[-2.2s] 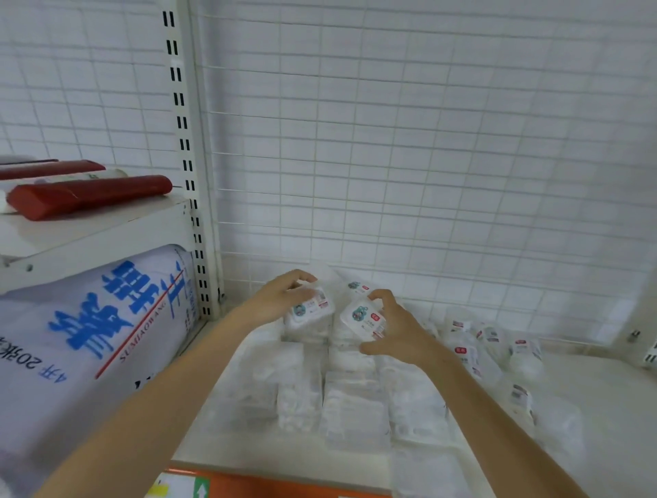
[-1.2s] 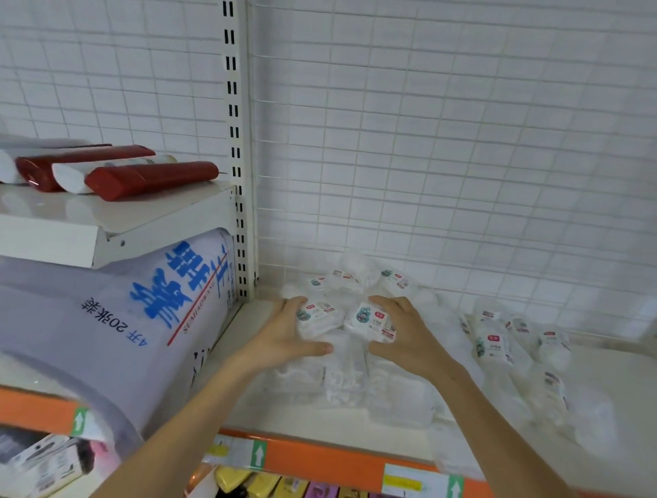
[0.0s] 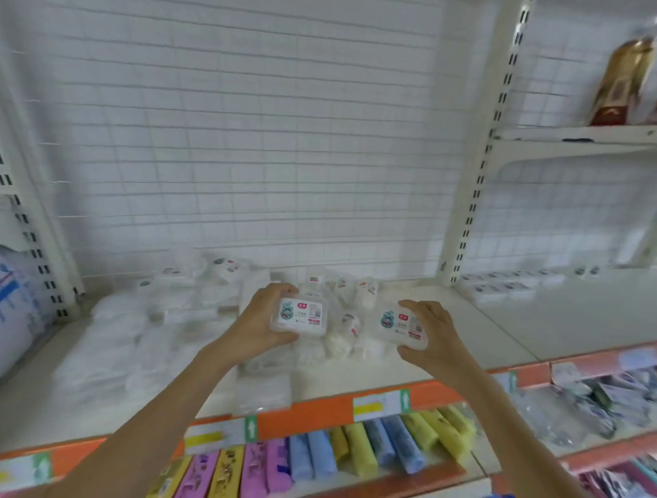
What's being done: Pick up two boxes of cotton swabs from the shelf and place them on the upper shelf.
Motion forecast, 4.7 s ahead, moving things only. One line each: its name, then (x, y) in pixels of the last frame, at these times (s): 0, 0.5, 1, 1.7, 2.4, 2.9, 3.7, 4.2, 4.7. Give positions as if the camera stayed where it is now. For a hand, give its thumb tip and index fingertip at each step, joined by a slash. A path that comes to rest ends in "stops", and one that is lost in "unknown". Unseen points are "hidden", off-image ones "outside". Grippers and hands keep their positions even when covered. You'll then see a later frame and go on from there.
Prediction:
flat clear cotton swab box: (301, 314) (512, 366) (574, 326) (552, 287) (544, 288) stops
flat clear cotton swab box: (401, 325) outside outside (599, 290) (563, 287) stops
left hand: (300, 337)/(298, 291) (533, 395)/(503, 345) (584, 342)/(570, 305) (576, 290)/(544, 274) (562, 290)/(531, 282) (550, 296)/(534, 279) outside/(648, 384) outside outside
right hand: (399, 346)/(399, 300) (655, 456)/outside outside (606, 300)/(591, 274) (575, 296)/(561, 277) (577, 294)/(566, 271) outside outside outside/(548, 484)

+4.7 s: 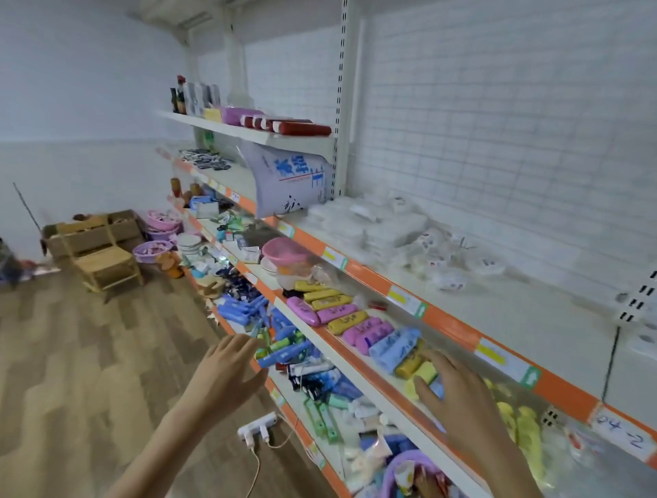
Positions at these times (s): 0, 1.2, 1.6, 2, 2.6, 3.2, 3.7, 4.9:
round clear cotton swab container: hidden hidden (439, 230) (420, 210) (406, 204) (440, 226) (582, 391) outside
round clear cotton swab container: hidden (454, 230) (458, 224) (457, 209) (436, 212) (471, 243) outside hidden
left hand: (264, 382)/(261, 357) (440, 244)/(435, 234) (439, 235)/(445, 228) (430, 207)/(433, 203) (411, 190)/(417, 197) (454, 212)/(451, 215) (618, 377)/(617, 386) outside
right hand: (417, 374)/(417, 348) (448, 231)/(457, 220) (443, 225)/(464, 217) (456, 204)/(463, 206) (437, 197)/(436, 205) (477, 228)/(478, 228) outside unknown

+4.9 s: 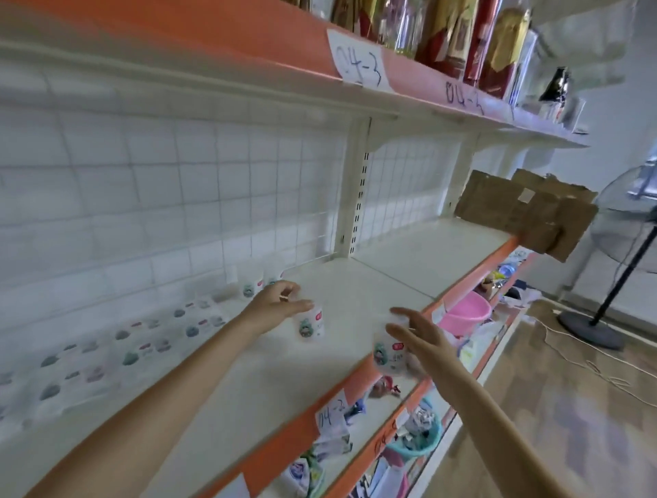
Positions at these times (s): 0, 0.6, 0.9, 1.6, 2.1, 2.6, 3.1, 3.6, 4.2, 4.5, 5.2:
round clear cotton swab container: (309, 319) (303, 259) (289, 272) stops
round clear cotton swab container: (390, 347) (334, 254) (316, 259) (305, 262) stops
left hand: (320, 302)/(303, 292) (318, 246)/(304, 241) (307, 254)/(288, 249) (300, 256)/(284, 248) (298, 257)/(283, 251) (298, 249)/(284, 238) (341, 342)/(316, 340) outside unknown
right hand: (383, 324)/(387, 312) (338, 247)/(336, 236) (321, 252)/(316, 240) (309, 253)/(306, 244) (309, 254)/(306, 245) (341, 255)/(334, 241) (422, 311)/(407, 304) (437, 443)/(404, 432) unknown

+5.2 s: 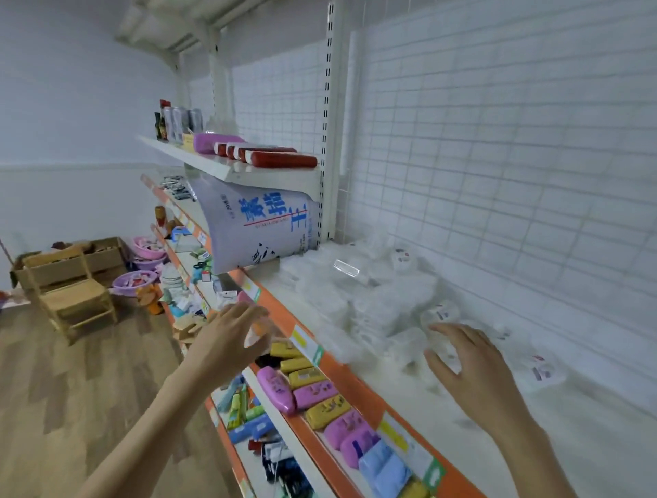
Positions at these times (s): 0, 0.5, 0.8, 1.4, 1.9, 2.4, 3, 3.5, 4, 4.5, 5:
flat clear cotton swab box: hidden hidden (354, 259) (358, 258) (352, 254) (357, 254) (408, 295) outside outside outside outside
flat clear cotton swab box: hidden hidden (379, 268) (382, 266) (395, 268) (402, 269) (484, 397) hidden hidden hidden hidden
left hand: (274, 333)/(267, 313) (331, 239)/(335, 231) (348, 261)/(359, 252) (355, 262)/(363, 254) (356, 245)/(359, 249) (349, 265)/(364, 245) (399, 310)/(428, 280) outside outside outside outside
right hand: (427, 352)/(429, 329) (388, 264)/(395, 256) (373, 273)/(385, 264) (382, 265)/(391, 263) (404, 255)/(394, 259) (395, 280)/(412, 256) (462, 416)/(509, 377) unknown

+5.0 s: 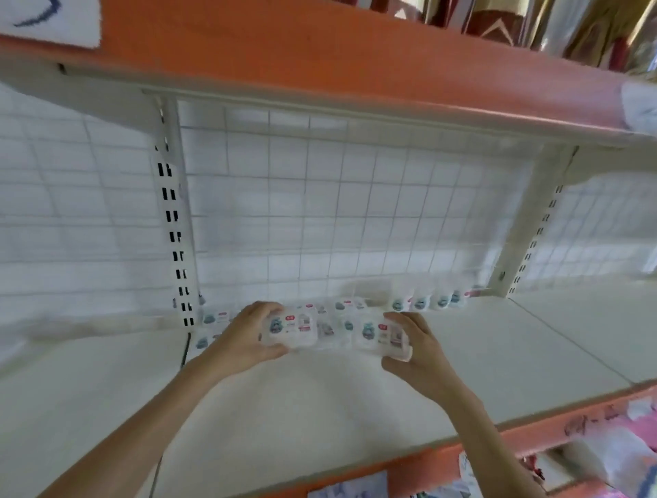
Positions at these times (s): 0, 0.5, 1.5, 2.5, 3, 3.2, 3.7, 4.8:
flat clear cotton swab box: (289, 327) (192, 358) (212, 373) stops
flat clear cotton swab box: (381, 336) (272, 354) (269, 363) stops
left hand: (290, 345)/(286, 303) (196, 384)/(185, 341) (217, 394)/(192, 360) (178, 473)/(171, 437) outside unknown
right hand: (383, 363)/(383, 315) (278, 370)/(274, 329) (273, 379)/(272, 348) (359, 446)/(359, 407) outside outside unknown

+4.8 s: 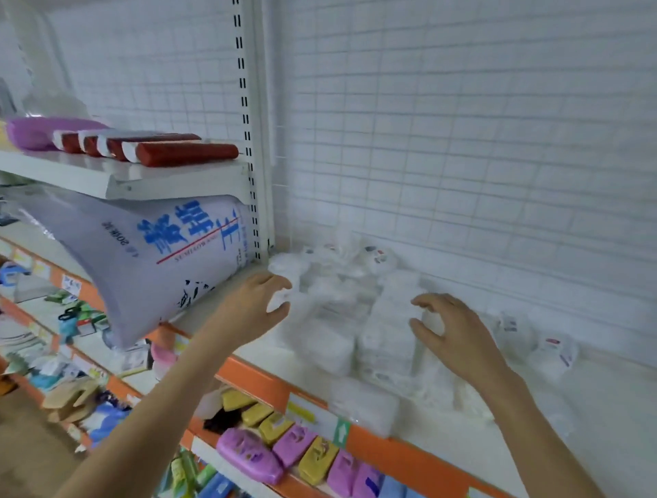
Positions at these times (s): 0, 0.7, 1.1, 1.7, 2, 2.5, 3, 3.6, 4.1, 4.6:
flat clear cotton swab box: (326, 289) (342, 275) (317, 271) (316, 288) (312, 286) (343, 275) outside hidden outside outside
flat clear cotton swab box: (400, 291) (392, 284) (402, 290) (388, 293) (389, 295) (469, 352) hidden hidden hidden hidden
left hand: (288, 301)/(289, 284) (343, 281)/(349, 265) (334, 262)/(336, 264) (310, 304)/(329, 277) (305, 302)/(328, 280) (339, 295)/(356, 254) outside unknown
right hand: (412, 320)/(411, 302) (386, 290)/(395, 280) (423, 263)/(422, 290) (387, 308)/(403, 281) (387, 316)/(410, 284) (470, 383)/(492, 328) unknown

